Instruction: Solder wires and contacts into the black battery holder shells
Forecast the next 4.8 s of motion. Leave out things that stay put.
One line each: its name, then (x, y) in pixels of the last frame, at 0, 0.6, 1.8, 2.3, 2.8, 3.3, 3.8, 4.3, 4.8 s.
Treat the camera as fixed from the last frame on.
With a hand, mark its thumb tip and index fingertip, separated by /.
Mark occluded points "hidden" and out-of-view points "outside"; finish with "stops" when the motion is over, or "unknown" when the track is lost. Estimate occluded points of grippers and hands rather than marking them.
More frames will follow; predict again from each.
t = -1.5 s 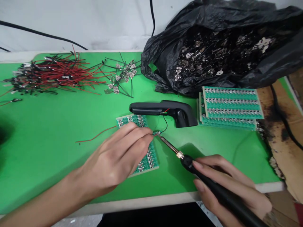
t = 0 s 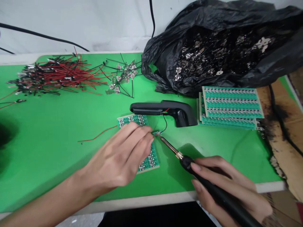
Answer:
black soldering iron: (211, 185) (211, 186) (219, 187) (231, 185) (219, 187) (216, 186) (212, 185) stops
right hand: (196, 176)/(187, 166) (195, 175)/(185, 166) (200, 180)/(195, 166) (203, 171)/(203, 157) (196, 173)/(193, 161) (193, 172)/(189, 159) (193, 174)/(189, 161) (192, 175)/(188, 162) unknown

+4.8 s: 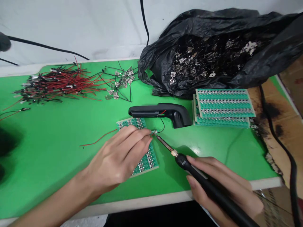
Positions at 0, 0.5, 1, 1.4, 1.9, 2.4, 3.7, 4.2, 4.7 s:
black soldering iron: (208, 183) (207, 183) (207, 184) (208, 184) (208, 184) (208, 183) (218, 185) (246, 179) (282, 171)
left hand: (145, 143)/(150, 141) (145, 144)/(148, 141) (145, 144)/(146, 143) (143, 146)/(147, 142) (143, 147)/(148, 143) (144, 147)/(148, 143) (99, 113)/(95, 111) (122, 121)/(119, 118) (139, 165)/(139, 142)

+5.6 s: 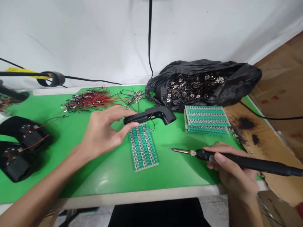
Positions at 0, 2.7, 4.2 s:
black soldering iron: (234, 161) (227, 156) (232, 158)
black battery holder shell: (151, 115) (149, 114) (165, 104)
green circuit board panel: (143, 147) (143, 147) (155, 132)
left hand: (137, 123)/(138, 116) (139, 119)/(136, 111) (153, 116)/(156, 113)
right hand: (214, 154)/(205, 149) (216, 153)/(206, 146) (220, 157)/(209, 148)

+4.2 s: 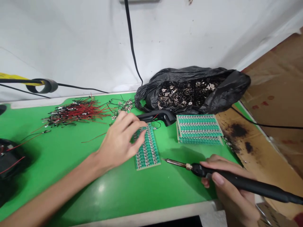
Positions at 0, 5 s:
black soldering iron: (227, 177) (220, 164)
left hand: (144, 129)/(146, 125) (126, 138)/(121, 138)
right hand: (215, 175)/(203, 165) (213, 161)/(205, 152)

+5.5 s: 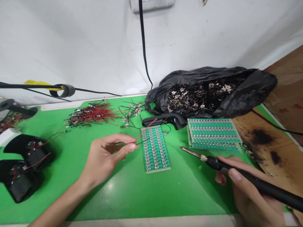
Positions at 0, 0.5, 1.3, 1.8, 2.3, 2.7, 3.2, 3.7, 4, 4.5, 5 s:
black soldering iron: (238, 175) (235, 170) (219, 164) (214, 160) (212, 160) (211, 160) (213, 161) (212, 161) stops
red and black wire lead: (137, 141) (142, 146) (147, 148) (151, 137) stops
left hand: (140, 145)/(135, 143) (136, 147)/(141, 147) (143, 144)/(145, 148) (147, 136)/(149, 136) (146, 140)/(150, 138) (147, 140)/(150, 138) (146, 142)/(150, 138) stops
right hand: (229, 170)/(221, 159) (220, 161)/(212, 146) (204, 157)/(199, 145) (200, 157)/(197, 144) (201, 159)/(197, 144) (199, 159)/(195, 143) (202, 158)/(199, 144) (200, 155)/(197, 145) (199, 154)/(196, 145) (200, 154)/(196, 145) (198, 153)/(194, 146)

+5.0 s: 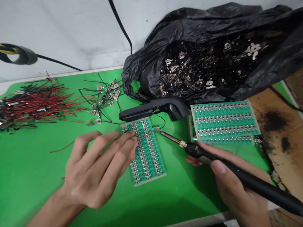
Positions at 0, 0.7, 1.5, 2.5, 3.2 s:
black soldering iron: (224, 168) (226, 169) (226, 173) (217, 183) (219, 185)
right hand: (205, 157)/(197, 145) (206, 161)/(199, 145) (206, 163)/(201, 147) (202, 171)/(195, 159) (201, 173)/(195, 158)

